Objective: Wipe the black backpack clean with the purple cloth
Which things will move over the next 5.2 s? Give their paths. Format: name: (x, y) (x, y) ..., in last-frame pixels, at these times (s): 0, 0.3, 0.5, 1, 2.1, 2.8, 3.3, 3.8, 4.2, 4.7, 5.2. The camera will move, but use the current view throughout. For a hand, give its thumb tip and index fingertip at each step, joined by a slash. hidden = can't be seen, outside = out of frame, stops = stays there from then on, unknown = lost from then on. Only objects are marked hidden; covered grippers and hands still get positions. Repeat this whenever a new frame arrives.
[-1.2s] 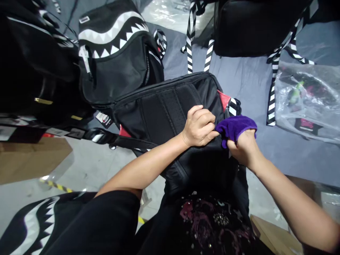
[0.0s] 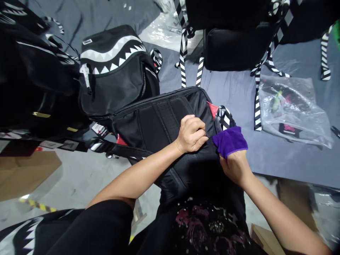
black backpack with red corners and striped straps: (175, 142) (177, 142) (178, 141) (167, 177) (197, 186) (197, 168) (196, 166) (192, 165) (192, 164) (189, 164) (190, 160)
purple cloth: (230, 142) (228, 141) (225, 131) (230, 148) (216, 155) (222, 137) (219, 135) (217, 135) (216, 132) (213, 130) (222, 132)
left hand: (207, 138)/(204, 136) (208, 138)/(204, 136) (212, 135)/(205, 133) (200, 165)/(186, 153) (193, 143)/(201, 101) (196, 135)/(201, 102) (199, 137)/(211, 105) (196, 131)/(202, 102) (194, 128)/(201, 105) (197, 130)/(200, 107) (197, 133)/(205, 102)
right hand: (218, 152)/(216, 151) (216, 153)/(214, 152) (214, 150)/(210, 145) (208, 162)/(206, 154) (201, 175)/(197, 170) (212, 153)/(210, 149) (211, 152)/(209, 146) (210, 154)/(208, 148) (206, 154)/(215, 151) (202, 153)/(212, 149) (214, 153)/(217, 149)

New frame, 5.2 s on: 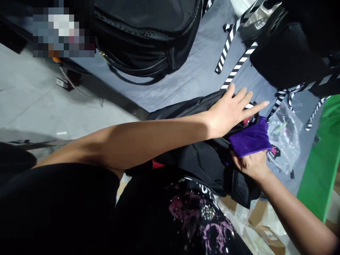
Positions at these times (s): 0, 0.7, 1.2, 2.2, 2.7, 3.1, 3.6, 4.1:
black backpack with red corners and striped straps: (205, 147) (206, 148) (205, 147) (205, 147) (205, 147) (204, 145) (210, 150) (214, 168)
purple cloth: (250, 138) (250, 138) (252, 134) (250, 132) (250, 133) (264, 143) (249, 132) (248, 140)
left hand: (231, 127)/(266, 105) (236, 122)/(264, 108) (236, 121)/(259, 109) (236, 118)/(259, 108) (237, 122)/(259, 109) (230, 120)/(258, 108) (232, 122)/(260, 108) (204, 125)/(248, 96)
right hand: (232, 152)/(233, 148) (232, 152)/(234, 149) (229, 151)/(236, 150) (229, 148)/(235, 148) (230, 147)/(234, 147) (268, 153)/(265, 146) (226, 144)/(229, 145) (221, 154)/(221, 153)

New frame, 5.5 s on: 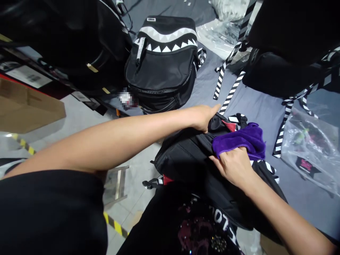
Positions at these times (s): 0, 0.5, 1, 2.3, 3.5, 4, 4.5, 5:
black backpack with red corners and striped straps: (212, 170) (218, 171) (215, 175) (210, 171) (207, 172) (207, 174) (203, 170) (209, 170)
purple cloth: (240, 142) (236, 140) (235, 136) (233, 134) (231, 135) (232, 137) (232, 133) (260, 139)
right hand: (213, 155)/(219, 157) (205, 153)/(213, 154) (207, 151)/(215, 151) (204, 149)/(213, 149) (203, 149)/(212, 150) (204, 150)/(212, 151) (221, 141)/(222, 144) (293, 159)/(289, 160)

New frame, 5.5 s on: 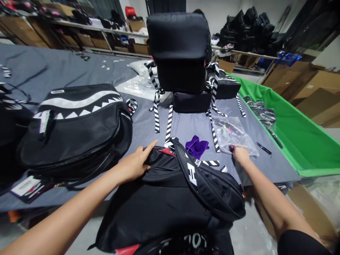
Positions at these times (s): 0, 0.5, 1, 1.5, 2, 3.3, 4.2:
black backpack with red corners and striped straps: (170, 198) (171, 201) (172, 201) (172, 200) (163, 216) (158, 205) (159, 208)
small black card with pink logo: (234, 148) (235, 148) (238, 143) (236, 149) (169, 197) hidden hidden
left hand: (149, 164)/(156, 141) (148, 165)/(156, 142) (149, 165)/(155, 141) (150, 164)/(153, 140) (167, 188)/(172, 194) (142, 189)/(118, 172) (138, 187)/(119, 172)
right hand: (232, 149)/(235, 149) (228, 151)/(230, 148) (237, 148)/(236, 144) (238, 151)/(234, 146) (187, 210)/(176, 205) (159, 175)/(160, 182) (161, 175)/(162, 173)

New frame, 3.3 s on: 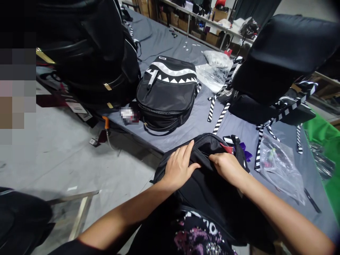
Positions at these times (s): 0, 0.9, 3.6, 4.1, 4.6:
black backpack with white shark teeth: (167, 94) (167, 94) hidden hidden (204, 158)
right hand: (216, 162)/(215, 168) (219, 164)/(220, 162) (285, 232)/(275, 221) (274, 228)/(269, 220) (249, 166)/(228, 158)

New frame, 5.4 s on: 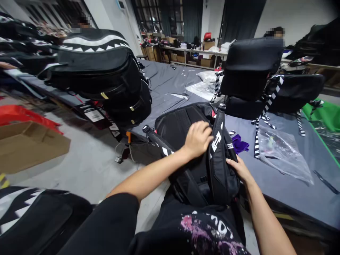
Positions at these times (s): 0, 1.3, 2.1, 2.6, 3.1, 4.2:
black backpack with white shark teeth: (199, 152) (195, 152) (185, 143) (197, 149) (197, 144) (195, 145)
left hand: (212, 141)/(211, 136) (207, 127)/(201, 129) (222, 149)/(208, 143) (221, 137)/(217, 138) (219, 138)/(214, 139) (217, 137)/(214, 139)
right hand: (226, 160)/(225, 154) (202, 175)/(197, 167) (223, 153)/(216, 151) (234, 156)/(231, 153) (239, 146)/(237, 144) (240, 140)/(242, 144)

